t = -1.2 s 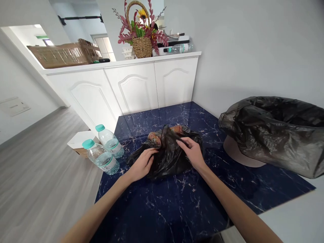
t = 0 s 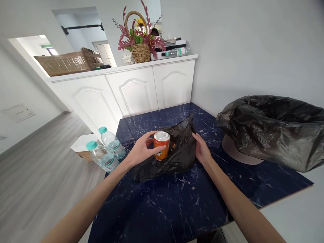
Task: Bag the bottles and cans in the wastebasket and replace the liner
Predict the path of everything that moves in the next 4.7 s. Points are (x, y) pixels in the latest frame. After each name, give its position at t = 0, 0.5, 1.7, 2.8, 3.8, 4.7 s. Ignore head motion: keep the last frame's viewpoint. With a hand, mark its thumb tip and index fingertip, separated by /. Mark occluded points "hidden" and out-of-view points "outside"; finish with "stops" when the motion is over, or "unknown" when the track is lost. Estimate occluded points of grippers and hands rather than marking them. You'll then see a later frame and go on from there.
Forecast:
black plastic bag: (175, 153) (173, 145) (172, 146) (179, 144) (182, 143) (175, 147)
orange soda can: (161, 146) (134, 114) (134, 144) stops
orange soda can: (173, 130) (173, 130) (173, 130) (176, 136) (154, 134) (128, 158)
left hand: (165, 147)/(162, 134) (129, 109)/(133, 103) (151, 136)/(151, 133) (170, 143)/(168, 134) (159, 141)/(152, 124) (125, 162)/(132, 152)
right hand: (193, 135)/(193, 134) (202, 132)/(199, 131) (202, 132)/(200, 131) (200, 132)/(199, 131) (204, 130)/(202, 129) (202, 132)/(201, 131)

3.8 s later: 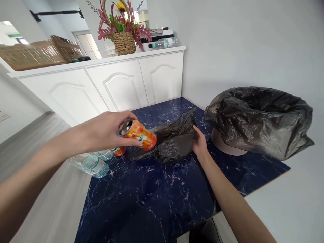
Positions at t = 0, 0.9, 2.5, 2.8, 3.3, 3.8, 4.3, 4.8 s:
black plastic bag: (171, 140) (164, 145) (169, 179) (174, 191) (165, 195) (161, 192) (163, 195) (163, 200)
orange soda can: (138, 134) (114, 161) stops
left hand: (141, 142)/(135, 124) (110, 166)/(118, 154) (135, 220)/(129, 226) (128, 236)/(139, 212) (165, 154)/(154, 142) (145, 133)/(146, 128) (174, 180)/(174, 157) (170, 180)/(174, 160)
right hand: (192, 126)/(190, 125) (190, 128)/(189, 128) (210, 169)/(213, 169) (220, 180)/(229, 164) (198, 184)/(201, 164) (197, 187)/(202, 166) (192, 184)/(192, 163) (181, 185)/(178, 167)

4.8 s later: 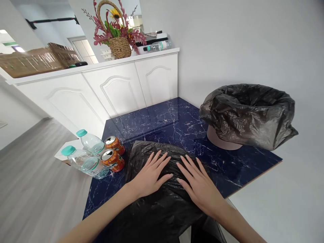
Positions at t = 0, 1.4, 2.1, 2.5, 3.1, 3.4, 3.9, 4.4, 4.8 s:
black plastic bag: (162, 196) (166, 195) (174, 171) (172, 169) (168, 169) (170, 168) (171, 172) (174, 193) (187, 189)
left hand: (169, 176)/(172, 157) (118, 237)/(136, 224) (170, 171)/(172, 155) (171, 168)/(169, 152) (147, 177)/(147, 164) (134, 179)/(136, 171) (126, 200)/(130, 182) (135, 210)/(146, 216) (166, 177)/(179, 164)
right hand: (180, 181)/(176, 164) (204, 234)/(190, 183) (198, 166)/(196, 160) (178, 174)/(178, 158) (185, 165)/(182, 151) (146, 204)/(144, 189) (149, 197)/(148, 203) (172, 242)/(162, 202) unknown

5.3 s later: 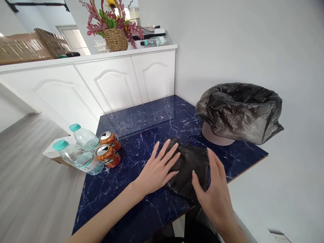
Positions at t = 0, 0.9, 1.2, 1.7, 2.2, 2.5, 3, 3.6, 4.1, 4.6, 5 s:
black plastic bag: (188, 170) (186, 165) (183, 168) (183, 168) (182, 168) (181, 167) (183, 162) (179, 161) (175, 135) (186, 119) (188, 118)
left hand: (178, 172)/(182, 154) (170, 168)/(177, 157) (169, 198)/(175, 168) (171, 191)/(174, 175) (170, 172)/(172, 175) (170, 160)/(169, 162) (165, 157)/(165, 153) (156, 148)/(156, 150) (152, 147)/(154, 150) (154, 148)/(156, 151) (155, 149)/(157, 152)
right hand: (194, 172)/(204, 150) (174, 189)/(175, 167) (191, 183)/(182, 180) (185, 192)/(180, 183) (188, 195)/(184, 170) (190, 159)/(193, 167) (173, 174)/(170, 158) (158, 194)/(164, 170) (164, 151)/(170, 141) (183, 124)/(185, 120) (175, 127)/(180, 123)

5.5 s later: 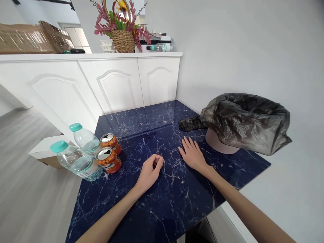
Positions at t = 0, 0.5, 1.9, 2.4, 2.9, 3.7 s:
wastebasket with black liner: (242, 124) (242, 124) (242, 124) (240, 125) (238, 124) (185, 147)
left hand: (163, 159)/(163, 165) (159, 175)/(149, 182) (155, 183)/(146, 185) (155, 184)/(148, 187) (155, 185)/(149, 188) (149, 169)/(144, 178)
right hand: (180, 149)/(182, 140) (186, 165)/(186, 152) (187, 165)/(186, 153) (230, 128)/(230, 113) (237, 115)/(240, 117) (195, 156)/(199, 157)

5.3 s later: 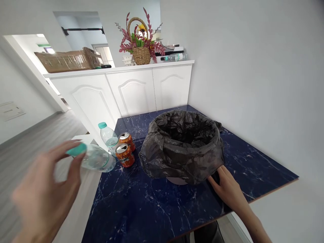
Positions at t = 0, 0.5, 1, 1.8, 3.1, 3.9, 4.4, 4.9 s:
clear bottle with teal cap: (95, 158) (134, 144) (174, 131) hidden hidden hidden hidden hidden
clear bottle with teal cap: (109, 138) (109, 138) (109, 138) (109, 138) (189, 136) hidden hidden hidden
orange soda can: (125, 155) (125, 155) (125, 155) (125, 155) (125, 155) (126, 157) (129, 106) (182, 136)

